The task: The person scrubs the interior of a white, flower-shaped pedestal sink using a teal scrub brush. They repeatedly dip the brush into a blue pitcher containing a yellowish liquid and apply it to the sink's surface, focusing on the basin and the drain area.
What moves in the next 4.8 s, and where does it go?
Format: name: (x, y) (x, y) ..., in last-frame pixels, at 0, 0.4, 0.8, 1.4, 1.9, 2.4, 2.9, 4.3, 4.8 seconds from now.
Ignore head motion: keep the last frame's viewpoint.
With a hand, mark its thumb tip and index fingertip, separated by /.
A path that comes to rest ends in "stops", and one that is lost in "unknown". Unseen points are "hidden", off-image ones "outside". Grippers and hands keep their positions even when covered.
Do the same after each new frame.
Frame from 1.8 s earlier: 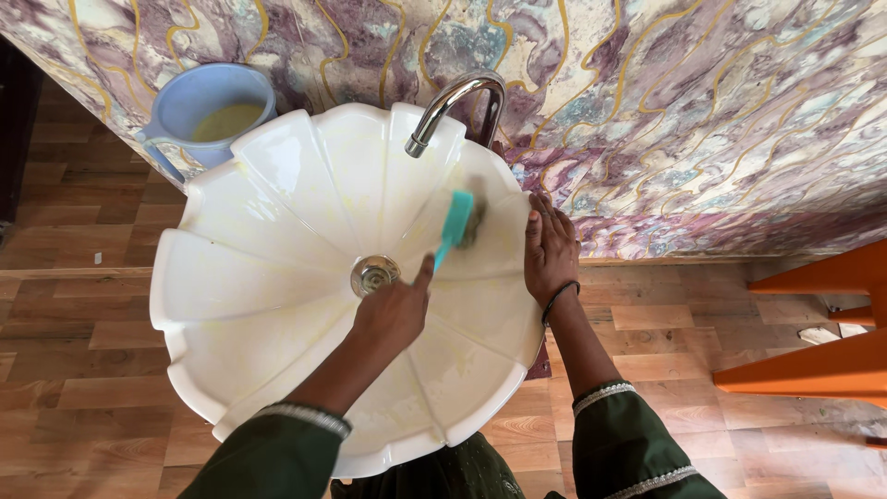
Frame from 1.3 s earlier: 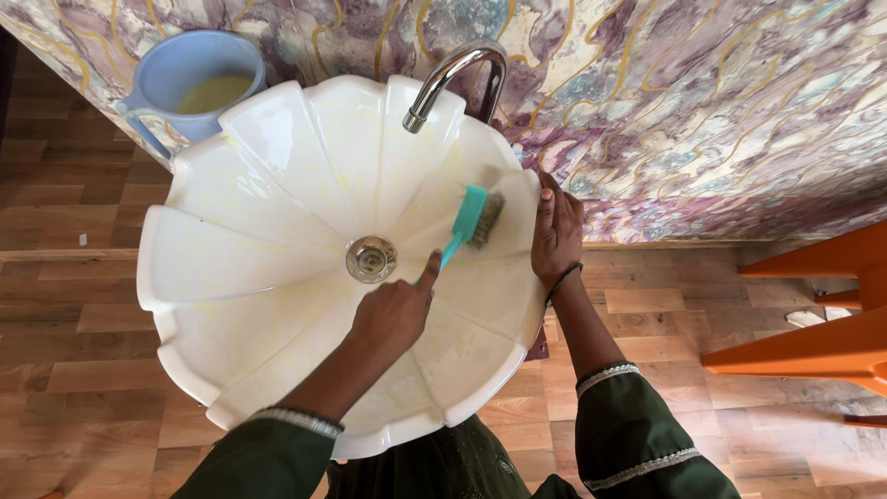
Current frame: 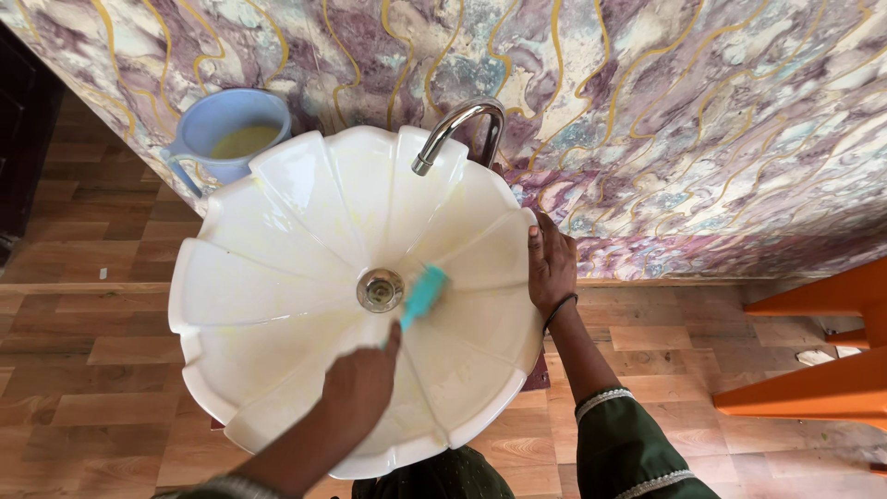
teal scrub brush: (406, 320) (367, 317) (362, 331) (361, 298) (356, 322) (360, 300) (368, 269) (354, 266) (330, 262)
left hand: (375, 368)/(393, 320) (338, 365)/(353, 315) (330, 392)/(345, 336) (329, 360)/(342, 317) (340, 357)/(348, 312) (339, 345)/(349, 299) (352, 314)/(356, 269) (337, 311)/(336, 268) (310, 300)/(314, 257)

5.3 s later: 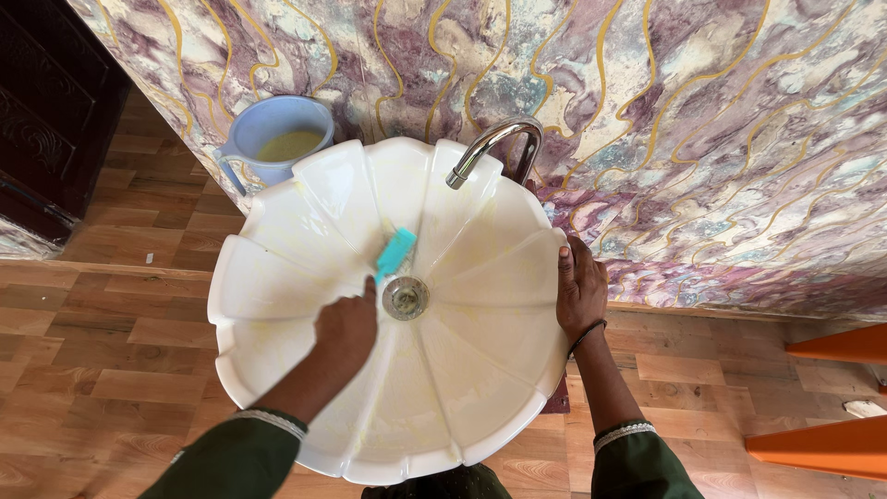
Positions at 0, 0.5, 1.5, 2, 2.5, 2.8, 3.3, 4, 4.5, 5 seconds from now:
teal scrub brush: (380, 276) (382, 291) (394, 281) (391, 277) (401, 266) (402, 246) (445, 261) (470, 254) (478, 258) (477, 263)
left hand: (360, 309)/(365, 275) (364, 321)/(364, 287) (382, 315)/(379, 282) (376, 316)/(379, 280) (386, 305)/(387, 265) (388, 284)/(389, 247) (420, 296)/(431, 258) (438, 301)/(453, 258) (435, 298)/(460, 258) (431, 300)/(461, 263)

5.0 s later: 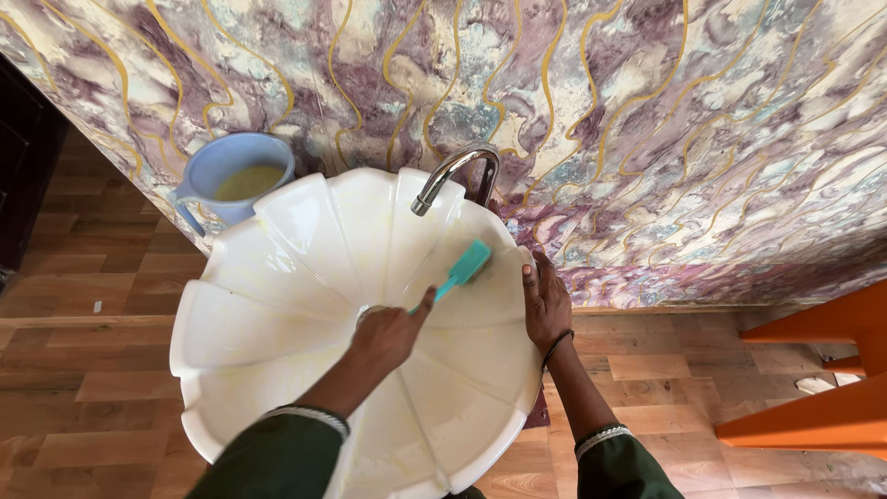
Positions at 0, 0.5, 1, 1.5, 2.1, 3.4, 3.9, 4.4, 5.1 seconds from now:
teal scrub brush: (443, 290) (441, 287) (435, 263) (391, 257) (361, 267) (379, 341) (364, 303) (402, 284) (392, 324)
left hand: (401, 331)/(428, 291) (413, 321)/(428, 287) (404, 307)/(417, 263) (372, 307)/(375, 265) (345, 314)/(346, 270) (348, 384)/(362, 338) (347, 353)/(349, 307) (395, 324)/(392, 285) (368, 352)/(382, 312)

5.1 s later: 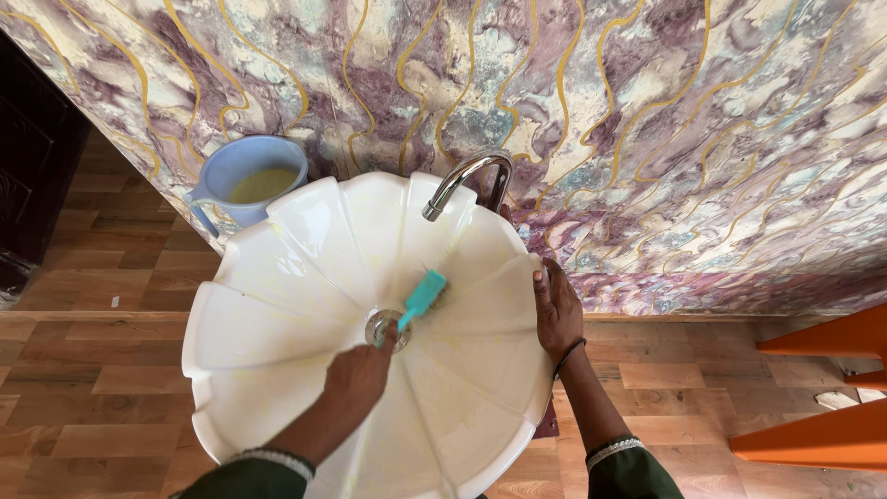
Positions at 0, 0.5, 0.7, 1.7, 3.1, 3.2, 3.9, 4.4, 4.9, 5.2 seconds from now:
teal scrub brush: (402, 322) (405, 329) (433, 264) (413, 300) (475, 374) (490, 383) (500, 320) (427, 285) (431, 298) (399, 242)
left hand: (377, 349)/(392, 310) (376, 364)/(391, 323) (406, 309)/(414, 267) (381, 342)/(398, 299) (477, 391)/(483, 383) (465, 399)/(477, 383) (217, 308)/(196, 303) (198, 301)/(217, 313) (212, 295)/(221, 319) (205, 296)/(216, 316)
right hand: (543, 271)/(549, 257) (545, 269)/(552, 254) (545, 269)/(553, 254) (541, 269)/(554, 253) (451, 376)/(467, 375) (461, 375)/(486, 376) (513, 330)/(488, 314) (441, 303)/(423, 283) (449, 313)/(424, 298) (412, 262)/(396, 239)

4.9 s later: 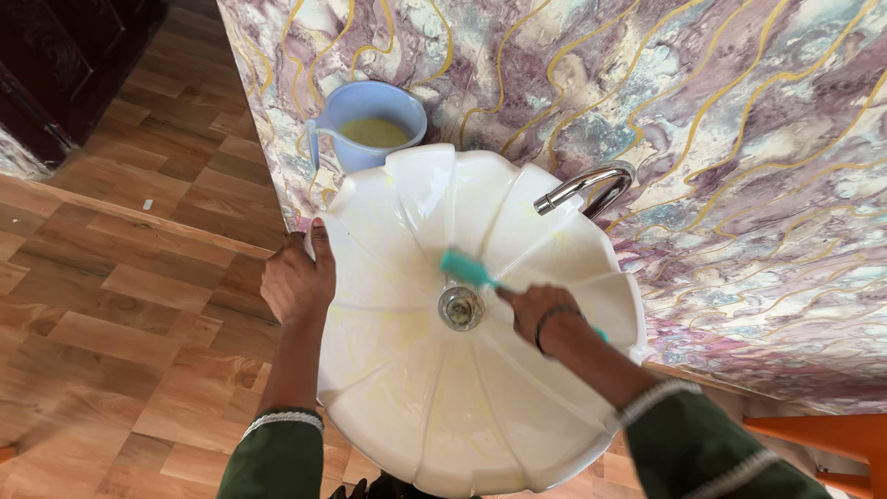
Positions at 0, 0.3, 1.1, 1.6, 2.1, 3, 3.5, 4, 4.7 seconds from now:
teal scrub brush: (507, 292) (493, 229) (495, 310) (486, 298) (468, 304) (457, 279) (462, 272) (449, 263) (501, 298)
left hand: (319, 222)/(309, 248) (313, 220)/(306, 244) (316, 218)/(306, 238) (317, 214)/(306, 235) (315, 213)/(306, 233) (309, 210)/(307, 232) (311, 212)/(307, 236) (320, 216)/(304, 228) (321, 217)/(306, 241)
right hand: (525, 312)/(499, 290) (502, 252)/(489, 225) (506, 324)/(478, 302) (495, 319)/(466, 298) (485, 321)/(442, 304) (477, 296)/(445, 273) (477, 286)/(448, 269) (464, 278)/(439, 257) (507, 310)/(486, 295)

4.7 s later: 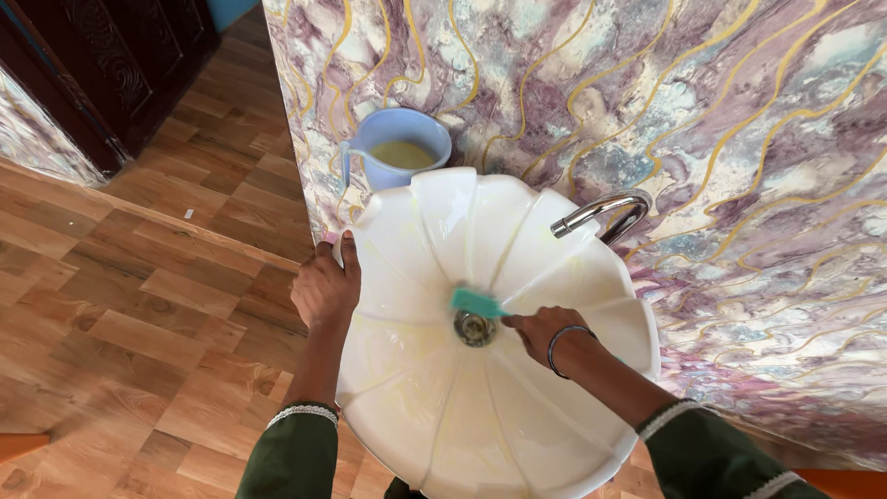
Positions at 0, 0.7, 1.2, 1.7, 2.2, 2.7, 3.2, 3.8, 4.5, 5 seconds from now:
teal scrub brush: (517, 320) (503, 256) (505, 266) (511, 290) (479, 286) (491, 303) (494, 310) (509, 329) (515, 288) (542, 301)
right hand: (522, 332)/(502, 318) (512, 278)/(496, 250) (515, 287)/(496, 261) (523, 307)/(497, 280) (492, 308)/(467, 283) (506, 318)/(480, 299) (505, 328)/(482, 309) (522, 352)/(498, 330) (523, 303)/(504, 280) (561, 314)/(535, 292)

